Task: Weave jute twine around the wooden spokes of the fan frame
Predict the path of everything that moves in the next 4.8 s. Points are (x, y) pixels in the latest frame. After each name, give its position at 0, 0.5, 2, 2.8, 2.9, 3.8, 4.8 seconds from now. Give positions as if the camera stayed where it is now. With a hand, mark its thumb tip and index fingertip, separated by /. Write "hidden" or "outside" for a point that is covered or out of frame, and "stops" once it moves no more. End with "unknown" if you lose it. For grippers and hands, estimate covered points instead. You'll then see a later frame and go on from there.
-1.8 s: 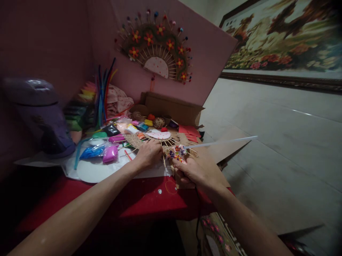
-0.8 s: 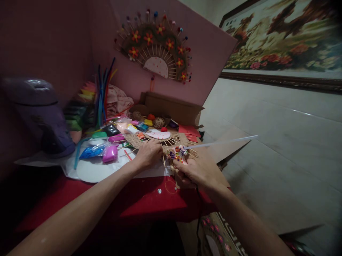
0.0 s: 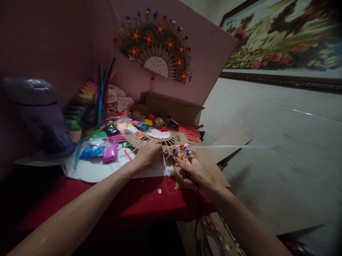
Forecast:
floral hot glue gun: (182, 152) (180, 154) (185, 153) (210, 159) (209, 159) (201, 159) (201, 159)
right hand: (178, 158)/(182, 168) (175, 159)/(184, 175) (182, 159)/(183, 169) (209, 165)/(210, 163) unknown

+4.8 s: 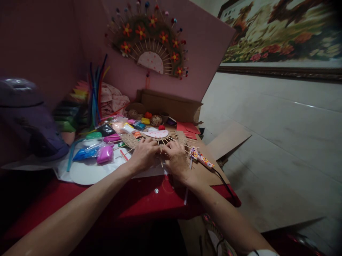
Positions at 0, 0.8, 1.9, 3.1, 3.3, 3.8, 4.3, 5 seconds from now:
woven fan frame with wooden spokes: (157, 139) (157, 139) (154, 140) (153, 140) (154, 140) (152, 139) (153, 141) (156, 146)
jute twine strand: hidden hidden (138, 133) (129, 129) (128, 128) (121, 128) (128, 131) (120, 128)
left hand: (159, 154)/(159, 155) (154, 153)/(160, 154) (135, 133)/(141, 129) (128, 127)/(130, 124) (128, 127)/(130, 124) (123, 122)/(125, 128) (129, 124)/(132, 133) (120, 121)/(124, 129)
right hand: (165, 154)/(162, 153) (165, 155)/(161, 153) (160, 155)/(152, 155) (149, 151)/(150, 152) (153, 153)/(153, 154) (173, 160)/(174, 170) (154, 130)/(156, 133) (151, 137)/(154, 135)

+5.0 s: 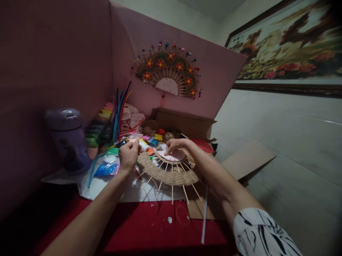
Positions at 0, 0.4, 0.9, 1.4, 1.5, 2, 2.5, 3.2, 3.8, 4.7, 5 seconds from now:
woven fan frame with wooden spokes: (169, 164) (171, 168) (172, 169) (175, 173) (178, 166) (191, 130) (179, 156) (183, 161) (178, 160) stops
jute twine strand: (138, 146) (140, 147) (139, 147) (136, 148) (136, 146) (139, 142) (132, 140) (164, 126) (157, 135) stops
left hand: (139, 140)/(141, 147) (140, 140)/(143, 148) (140, 141)/(142, 148) (137, 140)/(138, 146) (133, 139)/(135, 143) (129, 137)/(136, 140) (126, 136)/(133, 141) (168, 126)/(169, 126) (160, 136)/(158, 139) (154, 132)/(156, 137) (153, 133)/(154, 136)
right hand: (165, 155)/(168, 152) (173, 162)/(172, 157) (171, 160)/(171, 156) (174, 158)/(174, 154) (178, 154)/(177, 152) (214, 120)/(206, 124) (196, 142)/(189, 141) (201, 145)/(191, 145) (194, 145)/(191, 145) stops

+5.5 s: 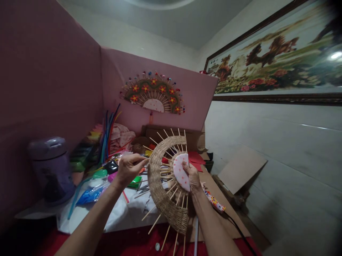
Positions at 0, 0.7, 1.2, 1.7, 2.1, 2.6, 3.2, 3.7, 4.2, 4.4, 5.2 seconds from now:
woven fan frame with wooden spokes: (169, 178) (171, 176) (172, 175) (173, 173) (174, 171) (173, 171) (177, 168) (177, 169) (179, 167) (179, 166) (184, 163)
jute twine strand: (148, 160) (142, 152) (142, 155) (147, 157) (150, 160) (151, 162) (148, 158) (148, 160) (152, 161) (153, 162) (155, 162)
left hand: (148, 161)/(148, 162) (140, 153)/(145, 159) (139, 151)/(146, 164) (147, 158)/(149, 162) (149, 160)/(149, 162) (150, 163)/(150, 164) (146, 155)/(150, 164) (146, 155)/(153, 167) (151, 158)/(155, 167) (153, 161)/(156, 168) (154, 162)/(152, 173)
right hand: (183, 162)/(180, 161) (186, 161)/(183, 161) (187, 160)/(184, 160) (189, 160)/(187, 160) (189, 160)/(189, 162) stops

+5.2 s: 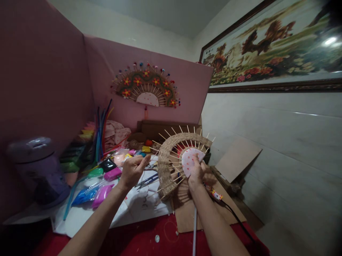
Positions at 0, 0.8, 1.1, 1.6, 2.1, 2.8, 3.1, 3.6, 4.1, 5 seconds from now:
woven fan frame with wooden spokes: (181, 156) (181, 156) (181, 156) (181, 156) (183, 156) (186, 154) (188, 152) stops
jute twine strand: (151, 158) (153, 159) (153, 160) (151, 160) (150, 160) (160, 166) (161, 169) (156, 164) (157, 167) (150, 164)
left hand: (149, 157)/(148, 169) (153, 159)/(149, 171) (152, 159)/(150, 170) (151, 157)/(154, 165) (148, 154)/(158, 165) (158, 165)/(153, 176) (161, 169)/(159, 173) (155, 166)/(155, 162) (157, 167)/(157, 169) (148, 155)/(154, 169)
right hand: (195, 154)/(194, 156) (197, 154)/(195, 156) (197, 154)/(195, 157) (197, 155)/(194, 157) (198, 155)/(195, 159) (200, 157)/(197, 160) (198, 156)/(198, 160) (200, 156)/(200, 160) stops

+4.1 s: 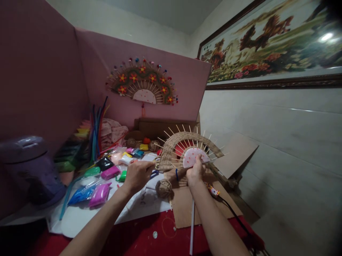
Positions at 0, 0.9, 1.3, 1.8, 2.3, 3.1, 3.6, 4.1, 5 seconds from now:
jute twine strand: (155, 165) (147, 162) (150, 165) (149, 165) (149, 165) (157, 168) (158, 166) (156, 168) (154, 167)
left hand: (154, 165)/(155, 167) (145, 153)/(152, 167) (150, 157)/(157, 170) (148, 156)/(159, 172) (148, 156)/(155, 168) (155, 170)/(158, 167) (157, 172)/(158, 167) (154, 171)/(155, 171) (156, 167)/(157, 168)
right hand: (200, 153)/(199, 160) (199, 155)/(198, 158) (199, 155)/(198, 157) (199, 155)/(199, 157) (201, 155)/(201, 157) (200, 154)/(203, 156) (195, 153)/(196, 151) stops

